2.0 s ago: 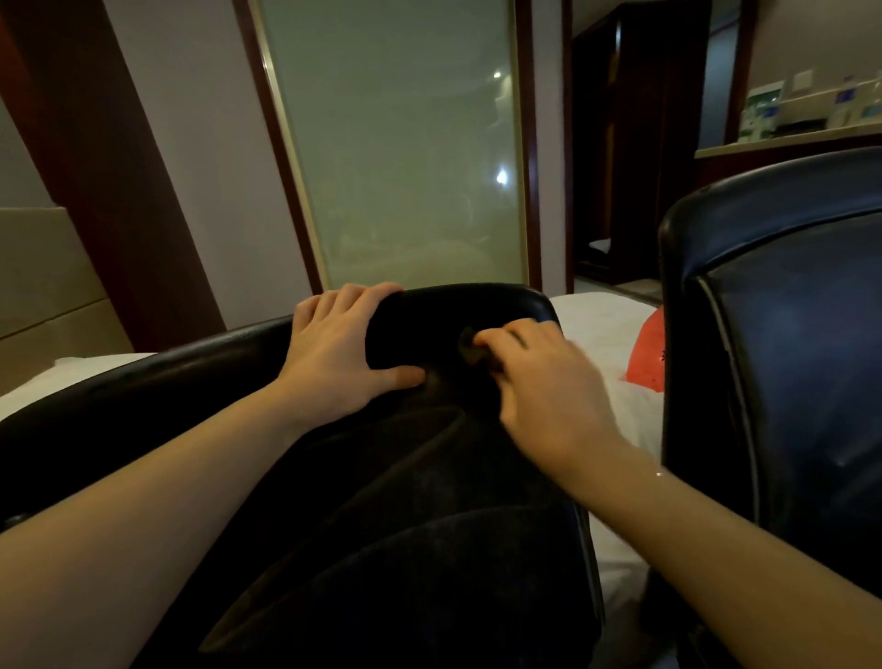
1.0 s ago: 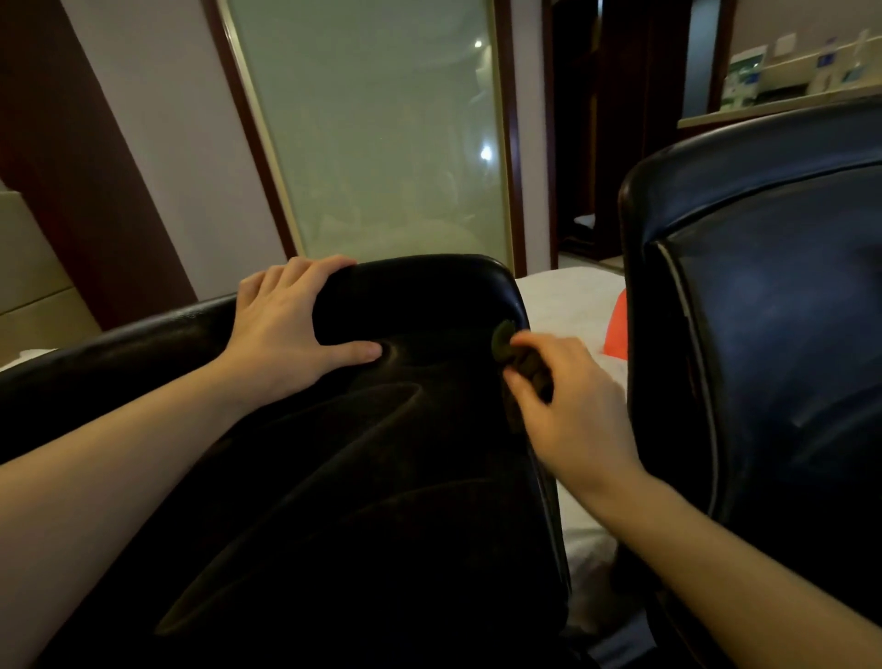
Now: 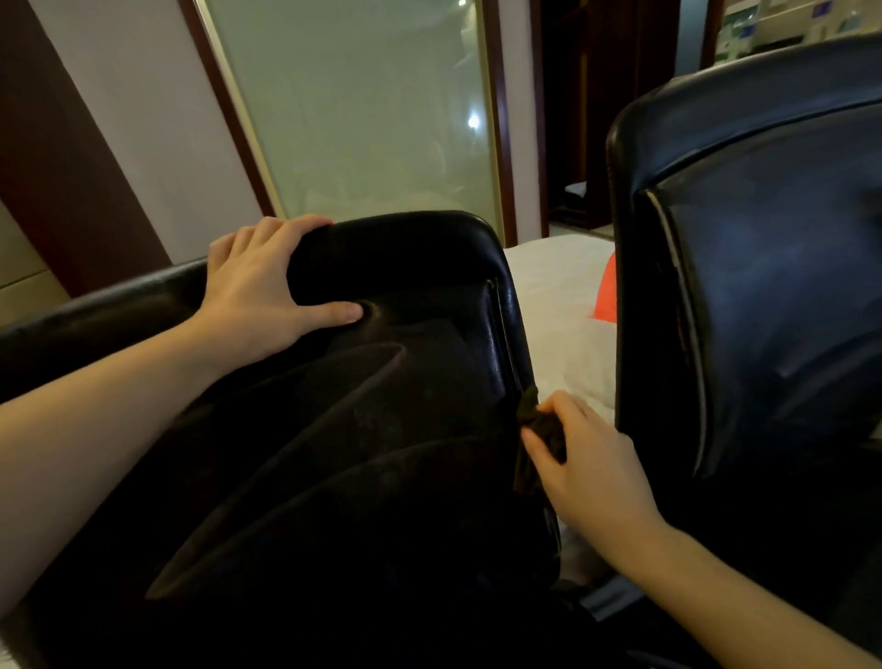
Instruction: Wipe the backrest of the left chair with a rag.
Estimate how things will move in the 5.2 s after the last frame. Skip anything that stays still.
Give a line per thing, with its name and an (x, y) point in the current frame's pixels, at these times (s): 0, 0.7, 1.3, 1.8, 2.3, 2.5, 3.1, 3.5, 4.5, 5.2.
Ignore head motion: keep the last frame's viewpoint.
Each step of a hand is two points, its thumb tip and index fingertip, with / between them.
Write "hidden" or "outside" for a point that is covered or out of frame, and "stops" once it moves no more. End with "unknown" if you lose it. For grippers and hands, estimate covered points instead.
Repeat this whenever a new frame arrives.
small dark rag: (537, 433) (509, 353) (510, 367) (519, 390) (518, 362) (530, 401) (551, 439) (444, 334) (416, 295) (361, 309)
left hand: (362, 300)/(329, 214) (361, 300)/(331, 217) (356, 300)/(322, 216) (357, 300)/(319, 213) (460, 429)/(436, 306) (470, 441)/(457, 314) (475, 445)/(464, 317) (316, 391)/(264, 318) (234, 427)/(226, 348) (24, 518)/outside
right hand: (519, 423)/(529, 411) (497, 347)/(509, 336) (495, 368)/(509, 348) (508, 392)/(521, 380) (497, 366)/(512, 354) (509, 402)/(522, 393) (526, 437)/(536, 421) (431, 352)/(439, 326) (422, 315)/(423, 267) (354, 325)/(360, 285)

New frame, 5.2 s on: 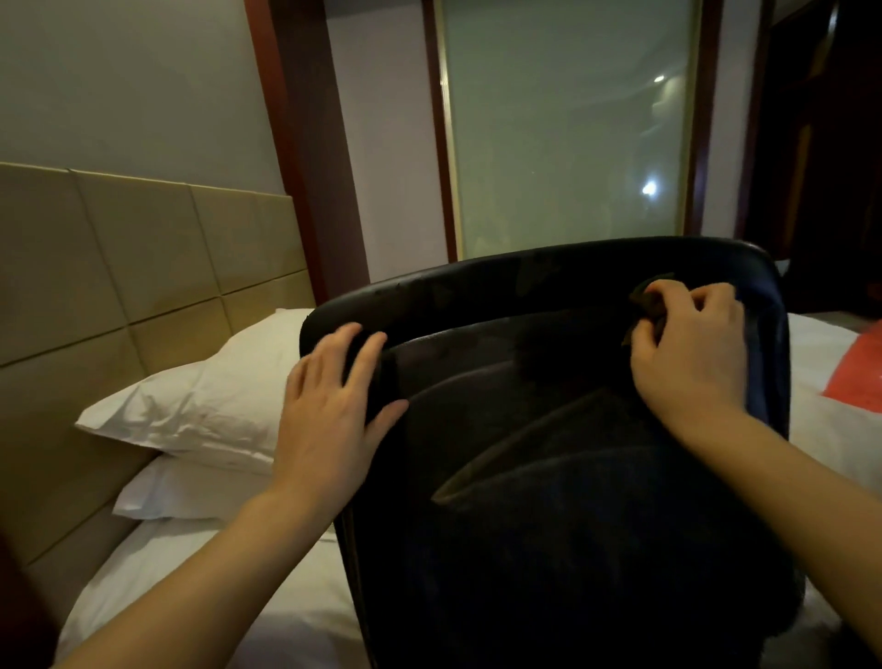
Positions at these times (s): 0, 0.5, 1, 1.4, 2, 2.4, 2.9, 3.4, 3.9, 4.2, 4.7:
small dark rag: (649, 309) (596, 319) (437, 375) (358, 387) (331, 374) (336, 378) (371, 386) (347, 366) (452, 398) (408, 494) (350, 484)
left hand: (400, 399)/(376, 336) (402, 402)/(319, 319) (372, 422)/(311, 331) (330, 404)/(330, 384) (326, 409)/(327, 381) (325, 412)/(327, 383) (326, 412)/(331, 382) (322, 412)/(328, 384) (327, 427)/(337, 405) stops
right hand: (642, 320)/(651, 290) (596, 340)/(599, 298) (454, 397)/(438, 348) (371, 414)/(367, 371) (338, 393)/(331, 354) (346, 395)/(330, 357) (392, 405)/(376, 366) (354, 380)/(345, 341) (444, 419)/(458, 373) (419, 525)/(392, 492) (355, 503)/(348, 473)

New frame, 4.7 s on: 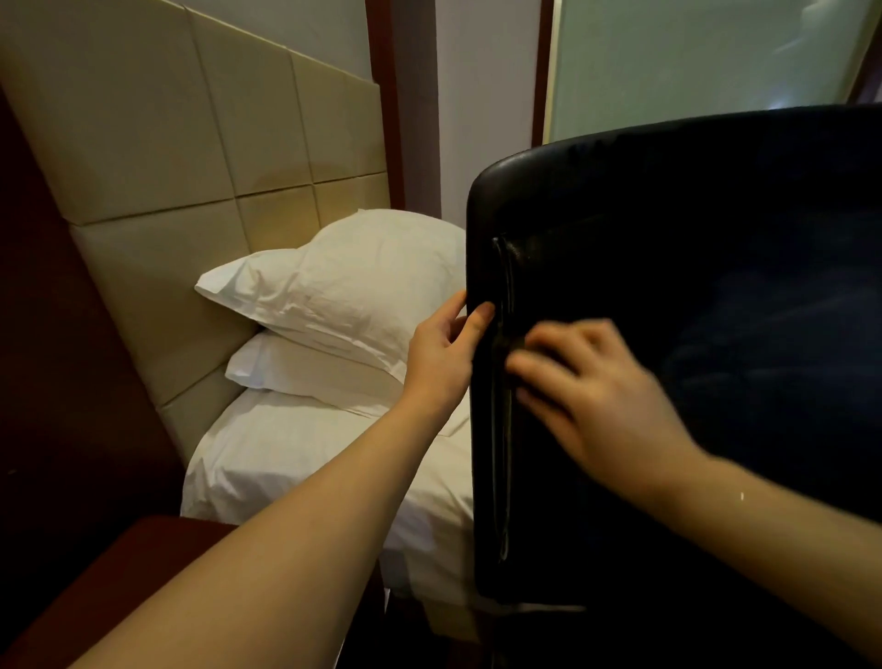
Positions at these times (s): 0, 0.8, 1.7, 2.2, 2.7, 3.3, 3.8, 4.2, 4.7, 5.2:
small dark rag: (521, 364) (518, 304) (526, 367) (534, 385) (506, 488) (516, 510) (525, 429) (504, 484) (509, 524) (520, 586)
left hand: (487, 305)/(500, 287) (483, 308)/(491, 282) (483, 323)/(484, 300) (480, 463)/(490, 431) (467, 481)/(489, 444) (453, 479)/(487, 446) (455, 489)/(487, 460) (456, 485)/(488, 461) (445, 490)/(486, 469) (448, 490)/(487, 470)
right hand: (526, 384)/(518, 352) (526, 339)/(508, 308) (535, 388)/(524, 346) (534, 414)/(537, 352) (529, 511)/(512, 461) (531, 534)/(517, 483) (539, 462)/(541, 408) (516, 499)/(512, 455) (523, 537)/(507, 497) (534, 607)/(507, 567)

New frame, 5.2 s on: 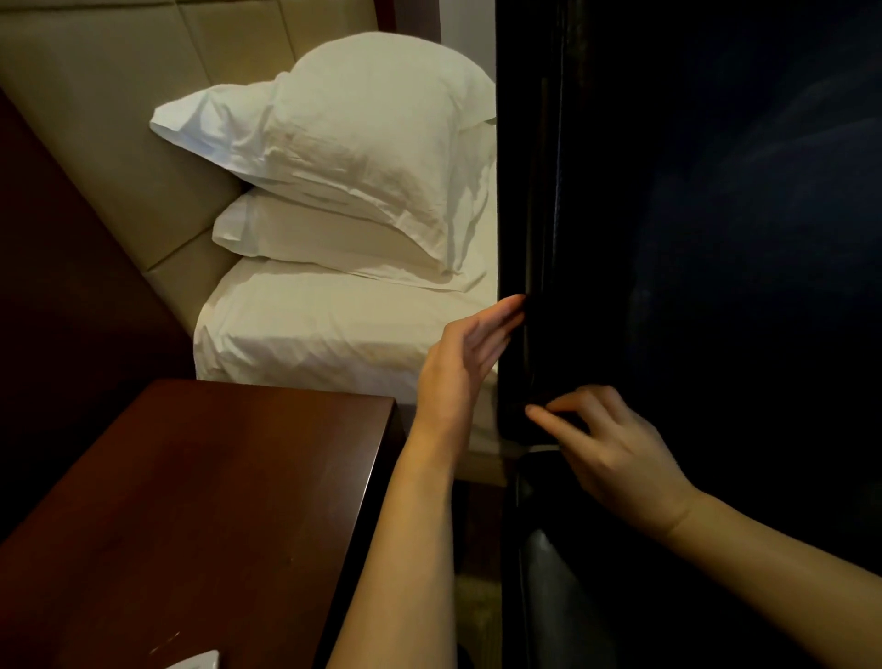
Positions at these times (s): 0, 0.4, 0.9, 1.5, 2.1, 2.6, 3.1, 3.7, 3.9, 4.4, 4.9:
small dark rag: (551, 417) (524, 390) (529, 383) (643, 255) outside outside (706, 47) (831, 13) outside outside outside
left hand: (471, 319)/(516, 298) (471, 325)/(514, 302) (468, 326)/(513, 305) (511, 236)/(529, 202) (589, 83)/(543, 82) (584, 94)/(540, 92) (578, 96)/(533, 97) (592, 86)/(538, 65) outside outside outside
right hand: (566, 434)/(537, 400) (546, 405)/(520, 380) (554, 402)/(528, 378) (649, 296)/(648, 237) outside outside (714, 93)/(695, 35) (814, 53)/outside outside outside outside

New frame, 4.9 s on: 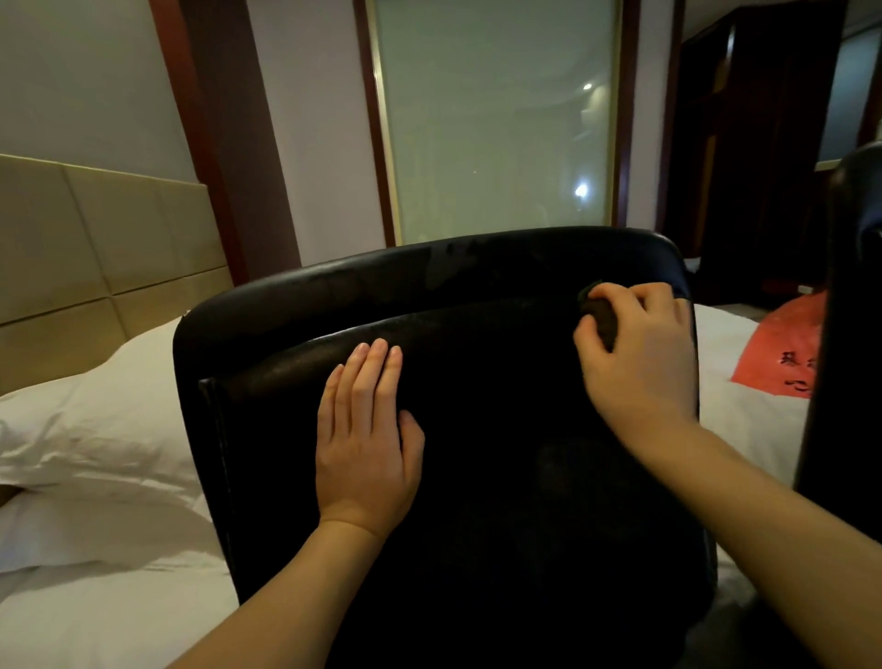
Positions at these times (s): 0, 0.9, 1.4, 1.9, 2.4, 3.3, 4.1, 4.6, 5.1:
small dark rag: (599, 314) (597, 265) (512, 322) (538, 510) (544, 629) (677, 296) (687, 306) (729, 566) (738, 549)
left hand: (402, 403)/(388, 347) (410, 409)/(394, 351) (405, 406)/(391, 347) (402, 408)/(383, 347) (400, 409)/(382, 348) (406, 411)/(384, 349) (401, 406)/(377, 346) (394, 402)/(370, 344) (395, 401)/(369, 343)
right hand: (586, 320)/(594, 293) (582, 275)/(585, 247) (512, 338)/(509, 303) (535, 527)/(535, 491) (547, 661)/(522, 617) (665, 308)/(667, 278) (672, 314)/(675, 289) (701, 570)/(725, 545) (708, 553)/(742, 526)

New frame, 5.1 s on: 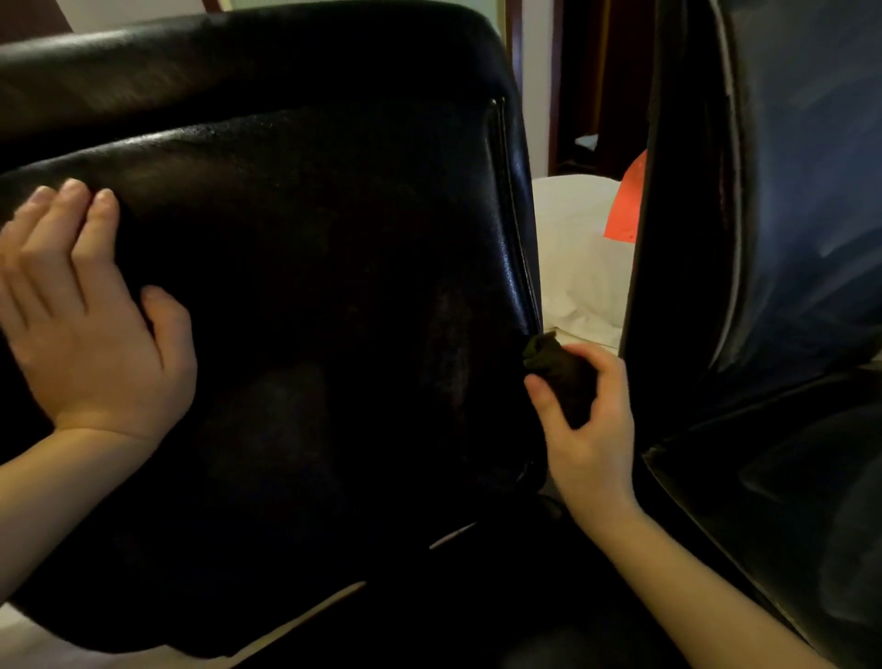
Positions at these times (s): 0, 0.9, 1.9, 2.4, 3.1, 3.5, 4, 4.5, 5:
small dark rag: (560, 375) (441, 222) (445, 457) (263, 337) (174, 461) (129, 215) (267, 601) (188, 593) (346, 376)
left hand: (147, 275)/(82, 196) (145, 278)/(87, 197) (149, 279)/(86, 198) (59, 473)/outside (102, 545)/outside (52, 590)/outside (60, 603)/outside (66, 597)/outside (165, 595)/outside
right hand: (534, 385)/(564, 353) (447, 252)/(456, 197) (457, 465)/(436, 436) (290, 369)/(277, 324) (207, 476)/(172, 434) (128, 238)/(114, 176) (261, 655)/(225, 616) (213, 608)/(156, 590) (347, 392)/(345, 355)

